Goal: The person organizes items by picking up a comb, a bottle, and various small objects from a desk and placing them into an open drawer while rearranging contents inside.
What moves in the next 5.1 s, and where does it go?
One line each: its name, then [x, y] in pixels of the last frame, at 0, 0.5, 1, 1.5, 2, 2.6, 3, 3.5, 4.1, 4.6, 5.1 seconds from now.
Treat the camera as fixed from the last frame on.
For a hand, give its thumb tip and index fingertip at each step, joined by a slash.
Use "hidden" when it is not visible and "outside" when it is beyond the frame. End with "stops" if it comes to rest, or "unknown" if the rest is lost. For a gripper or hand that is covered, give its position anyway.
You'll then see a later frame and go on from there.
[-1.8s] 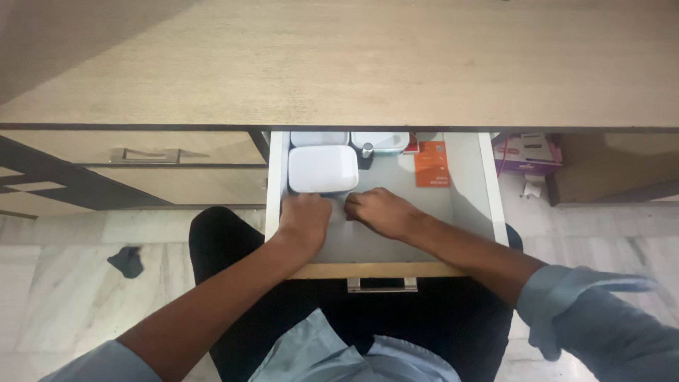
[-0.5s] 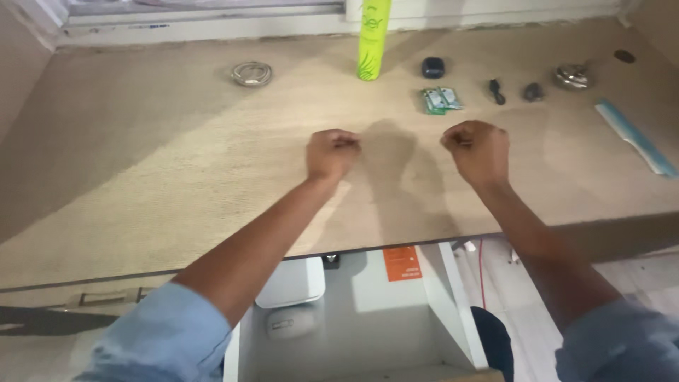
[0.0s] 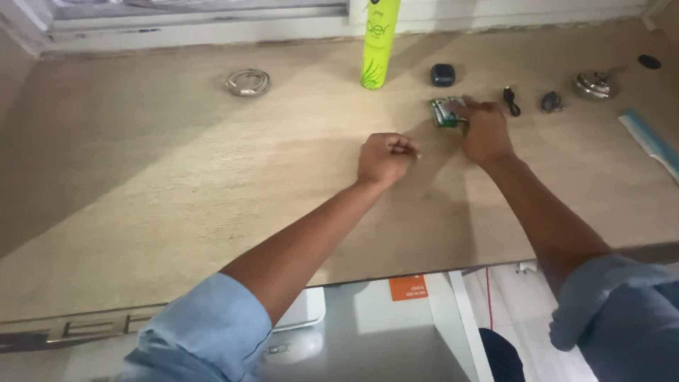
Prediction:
green sachet: [456, 108] [475, 98] [393, 162] [364, 204] [356, 277] [382, 296] [378, 276] [377, 245] [362, 242] [358, 250] [360, 273]
left hand: [413, 154]/[415, 151] [417, 150]/[415, 140] [373, 168]/[384, 123] [371, 204]/[363, 193] [363, 294]/[357, 259] [378, 313]/[365, 288] [363, 284]/[368, 285] [372, 266]/[372, 261] [365, 254]/[368, 254] [362, 260]/[369, 257] [412, 262]/[420, 276]
right hand: [470, 123]/[450, 103] [488, 105]/[485, 84] [405, 164]/[387, 145] [375, 204]/[362, 188] [371, 268]/[359, 251] [395, 305]/[385, 277] [391, 271]/[387, 263] [389, 243]/[392, 232] [387, 239]/[386, 239] [388, 247]/[379, 243] [420, 267]/[413, 271]

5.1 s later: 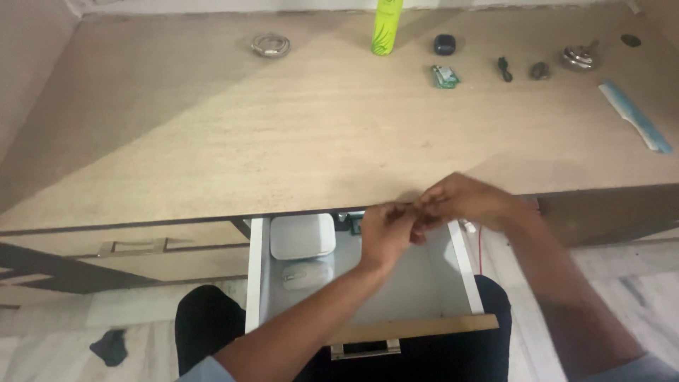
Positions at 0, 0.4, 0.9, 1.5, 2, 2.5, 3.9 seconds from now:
green sachet: [445, 76] [445, 76] [445, 76] [453, 72] [430, 96] [417, 102] [405, 211]
left hand: [417, 207]/[423, 221] [447, 126]/[456, 123] [434, 116]/[434, 110] [426, 115]/[433, 113] [421, 111]/[405, 89] [406, 101]/[405, 90] [404, 235]/[396, 199]
right hand: [424, 212]/[417, 218] [462, 120]/[452, 116] [458, 104]/[466, 90] [449, 86]/[456, 69] [440, 85]/[440, 80] [432, 92]/[432, 85] [416, 205]/[410, 194]

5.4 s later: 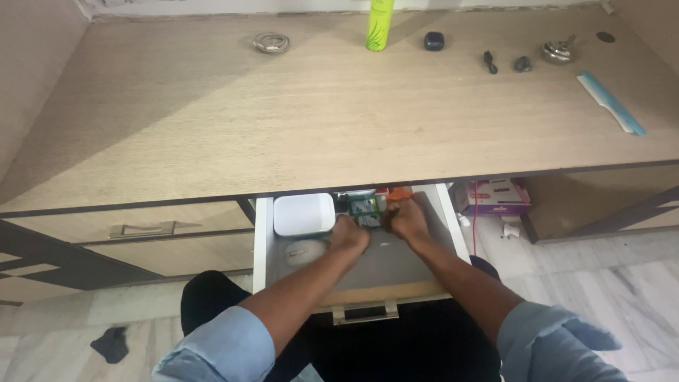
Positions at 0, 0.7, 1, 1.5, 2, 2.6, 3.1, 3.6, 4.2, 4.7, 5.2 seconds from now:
short black cable: [490, 63] [490, 63] [490, 63] [490, 63] [490, 63] [474, 73] [444, 69] [416, 120] [374, 220] [353, 223] [344, 228]
left hand: [360, 231]/[352, 225] [367, 235]/[365, 230] [394, 225]/[389, 224] [424, 140]/[422, 140] [453, 113]/[460, 101] [447, 99]/[435, 77] [426, 80]/[431, 77] [406, 125]/[403, 121] [365, 237]/[369, 237] [359, 237]/[362, 239] [355, 241]/[355, 239]
right hand: [389, 218]/[386, 224] [394, 221]/[386, 218] [398, 224]/[393, 218] [457, 151]/[454, 147] [479, 103]/[476, 91] [481, 86]/[481, 81] [453, 76]/[461, 65] [427, 134]/[429, 124] [378, 217]/[383, 206] [356, 227]/[354, 222] [347, 232]/[348, 239]

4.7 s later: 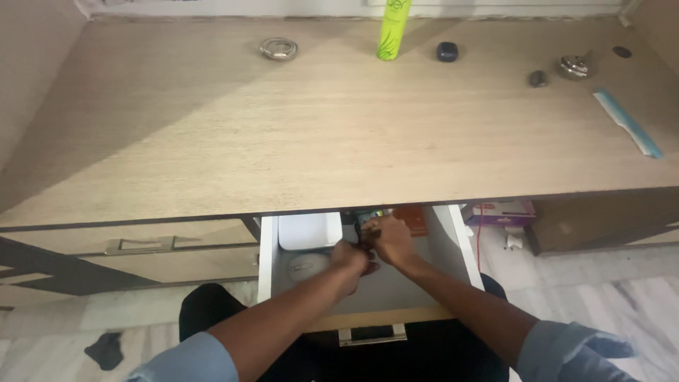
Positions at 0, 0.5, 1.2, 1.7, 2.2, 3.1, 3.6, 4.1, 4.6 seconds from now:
coiled grey cable: [538, 79] [538, 79] [538, 79] [538, 79] [538, 79] [501, 79] [454, 83] [419, 100] [390, 169]
left hand: [367, 249]/[370, 251] [363, 253]/[363, 250] [391, 256]/[400, 249] [485, 159]/[500, 157] [503, 120]/[510, 122] [478, 78]/[470, 71] [444, 80]/[440, 88] [404, 103]/[408, 112] [373, 181]/[377, 181]
right hand: [364, 239]/[362, 233] [355, 243]/[356, 250] [400, 233]/[393, 224] [517, 145]/[512, 138] [536, 117]/[551, 93] [503, 98]/[501, 80] [465, 90]/[470, 71] [429, 102]/[426, 88] [404, 168]/[403, 157]

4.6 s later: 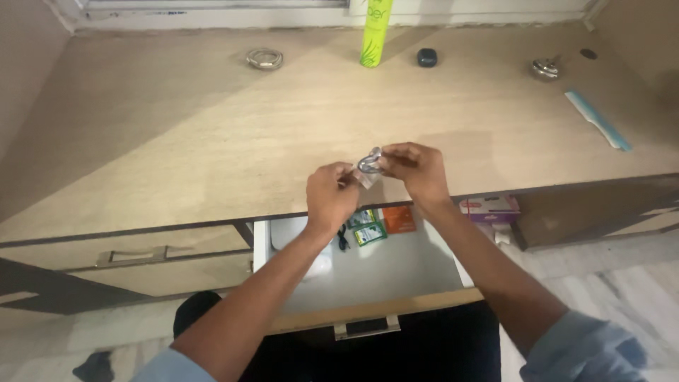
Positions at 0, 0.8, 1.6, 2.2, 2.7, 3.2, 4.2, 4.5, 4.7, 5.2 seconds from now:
coiled grey cable: [370, 162] [396, 229] [386, 234] hidden hidden hidden hidden hidden hidden hidden
small red packet: hidden hidden hidden hidden hidden hidden [378, 209] [379, 204] [381, 207] [398, 263]
left hand: [355, 175]/[359, 175] [388, 251]/[393, 249] [381, 238]/[380, 245] [370, 241]/[370, 235] [376, 249]/[376, 248] [369, 256]/[371, 254] [384, 253]/[390, 256] [380, 258]/[383, 261] [380, 255]/[384, 235] [374, 250]/[381, 239]
right hand: [384, 162]/[383, 151] [402, 229]/[402, 214] [385, 246]/[382, 238] [386, 214]/[384, 208] [379, 210]/[380, 205] [386, 211]/[384, 204] [376, 213]/[375, 206] [378, 209]/[377, 201] [384, 206]/[378, 198] [404, 256]/[400, 250]

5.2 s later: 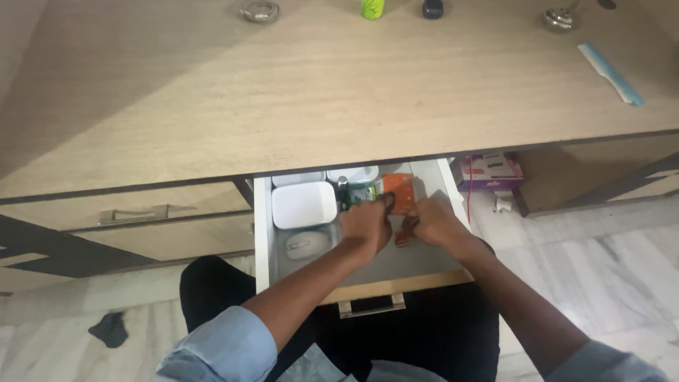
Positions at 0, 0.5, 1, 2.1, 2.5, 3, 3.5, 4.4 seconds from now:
coiled grey cable: hidden hidden [386, 199] [388, 239] [388, 239] [388, 239] [387, 236] [396, 218]
small red packet: [405, 232] [411, 248] stops
orange card: [399, 191] [399, 191] [398, 173] [399, 177] [397, 176] [395, 175] [398, 183] [398, 183]
left hand: [382, 219]/[389, 207] [377, 237]/[378, 234] [367, 217]/[373, 217] [369, 228]/[374, 222] [368, 224]/[374, 222] [363, 225]/[370, 219] [364, 218]/[369, 219] [330, 240]/[328, 246]
right hand: [411, 226]/[407, 220] [405, 210]/[396, 204] [390, 198]/[383, 191] [402, 206]/[401, 202] [396, 201]/[383, 187] [390, 199]/[376, 190] [398, 216]/[396, 216] [402, 221]/[401, 218]

